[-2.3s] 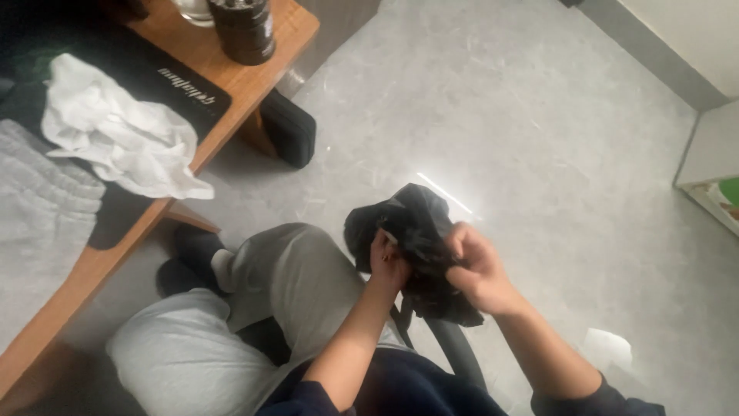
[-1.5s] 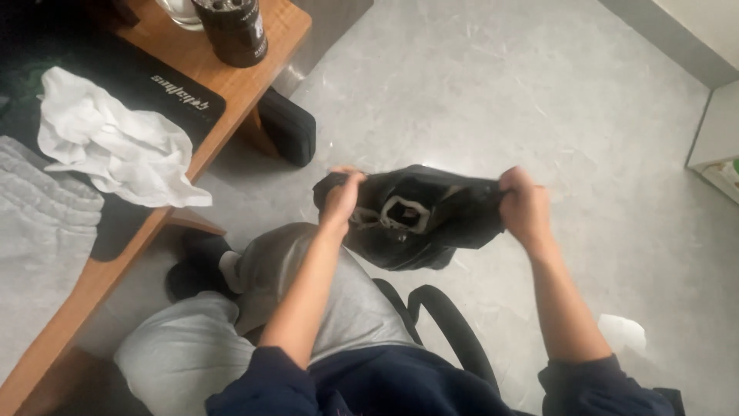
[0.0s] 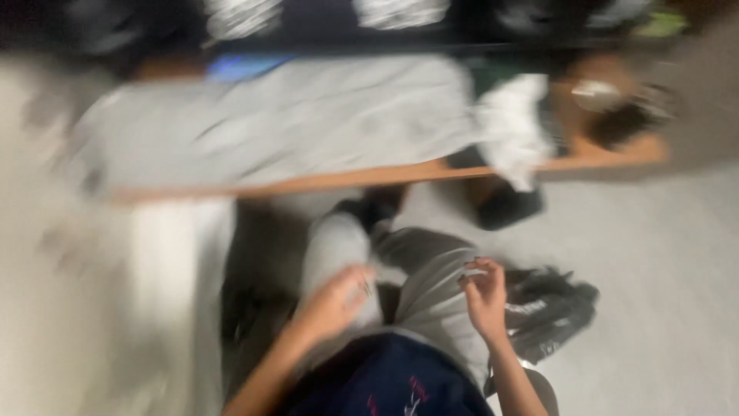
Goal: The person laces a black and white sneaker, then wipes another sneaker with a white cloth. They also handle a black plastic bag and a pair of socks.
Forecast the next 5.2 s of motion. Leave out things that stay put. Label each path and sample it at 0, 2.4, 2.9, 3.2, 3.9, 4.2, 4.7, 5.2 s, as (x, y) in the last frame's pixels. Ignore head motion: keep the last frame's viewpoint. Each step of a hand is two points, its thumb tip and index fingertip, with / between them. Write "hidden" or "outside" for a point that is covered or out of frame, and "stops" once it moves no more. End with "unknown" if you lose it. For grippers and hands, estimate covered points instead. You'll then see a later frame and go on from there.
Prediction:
black and white sneaker: hidden (278, 293) (298, 325) (272, 337) (189, 141) (195, 130) (188, 113) (184, 109)
black and white sneaker: hidden (267, 329) (276, 348) (238, 360) (115, 149) (111, 131) (122, 110) (133, 118)
left hand: (360, 295)/(372, 277) (309, 305)/(291, 309) (310, 326)/(287, 340) (281, 359)/(249, 371) (203, 207)/(160, 224) (201, 195)/(161, 209) (191, 181)/(155, 181) (192, 170)/(147, 173)
right hand: (465, 279)/(478, 265) (297, 157)/(280, 136) (308, 160)/(285, 143) (311, 155)/(288, 136) (303, 157)/(282, 141) (306, 158)/(283, 141) (303, 157)/(281, 136) (307, 156)/(279, 132)

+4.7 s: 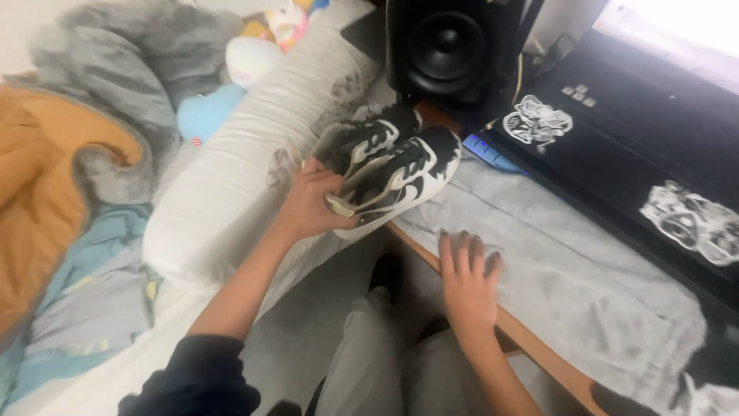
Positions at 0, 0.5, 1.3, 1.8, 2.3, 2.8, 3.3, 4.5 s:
black and white sneaker: (398, 179) (398, 174) (400, 178) (402, 180) (489, 272) (530, 263) (523, 264) (521, 269)
right hand: (450, 271)/(447, 242) (454, 273)/(448, 237) (451, 257)/(448, 237) (438, 294)/(448, 241) (572, 315)/(614, 268) (560, 308)/(629, 289) (561, 312)/(626, 299) (554, 317)/(629, 304)

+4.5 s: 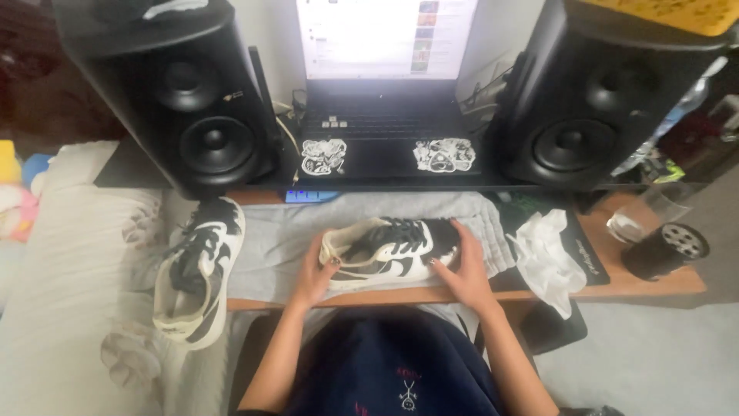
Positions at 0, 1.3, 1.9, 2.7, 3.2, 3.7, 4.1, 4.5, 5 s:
black and white sneaker: (390, 252) (395, 253) (419, 249) (417, 250) (411, 248) (406, 255) (405, 250) stops
white cloth: (546, 258) (496, 267) (378, 256) (382, 260) (373, 281) (438, 257) (385, 282) (463, 251) (391, 278)
left hand: (342, 256)/(332, 229) (361, 268)/(340, 235) (370, 260)/(358, 236) (364, 256)/(355, 232) (358, 250)/(356, 231) (351, 246)/(356, 230) (346, 238)/(350, 224) stops
right hand: (430, 263)/(453, 222) (483, 265)/(518, 239) (390, 274)/(375, 268) (391, 276)/(379, 268) (353, 298)/(346, 290) (442, 268)/(434, 264) (375, 301)/(363, 292) (461, 259)/(452, 254) (382, 285)/(371, 283)

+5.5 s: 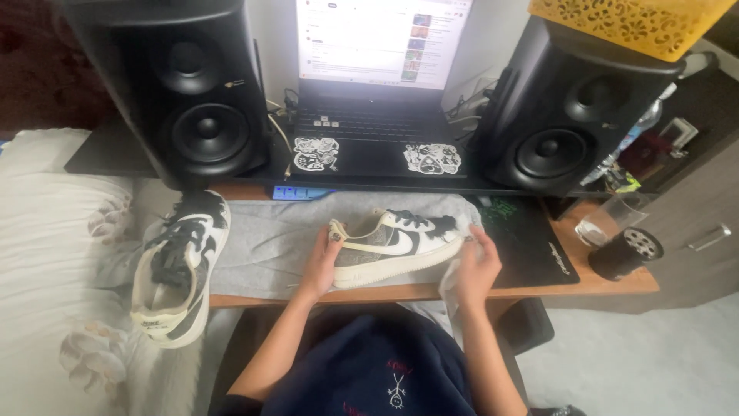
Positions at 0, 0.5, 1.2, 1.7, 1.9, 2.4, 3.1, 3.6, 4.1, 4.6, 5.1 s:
white cloth: (456, 268) (457, 269) (456, 269) (451, 270) (465, 275) (458, 272) (419, 281) (380, 279) (405, 255) (466, 271) (451, 269)
right hand: (469, 247)/(471, 231) (467, 240)/(465, 227) (472, 239)/(469, 227) (466, 249)/(466, 233) (472, 238)/(466, 227) (468, 241)/(461, 229) (385, 278)/(377, 273) (341, 291)/(332, 281) (410, 266)/(403, 264) (467, 239)/(466, 229) (460, 239)/(453, 227)

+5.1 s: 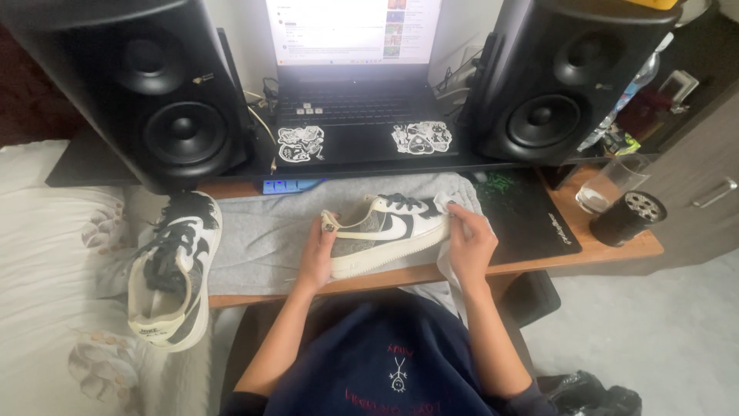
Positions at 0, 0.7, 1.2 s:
right hand: (456, 217)/(448, 205) (457, 213)/(449, 200) (464, 223)/(462, 209)

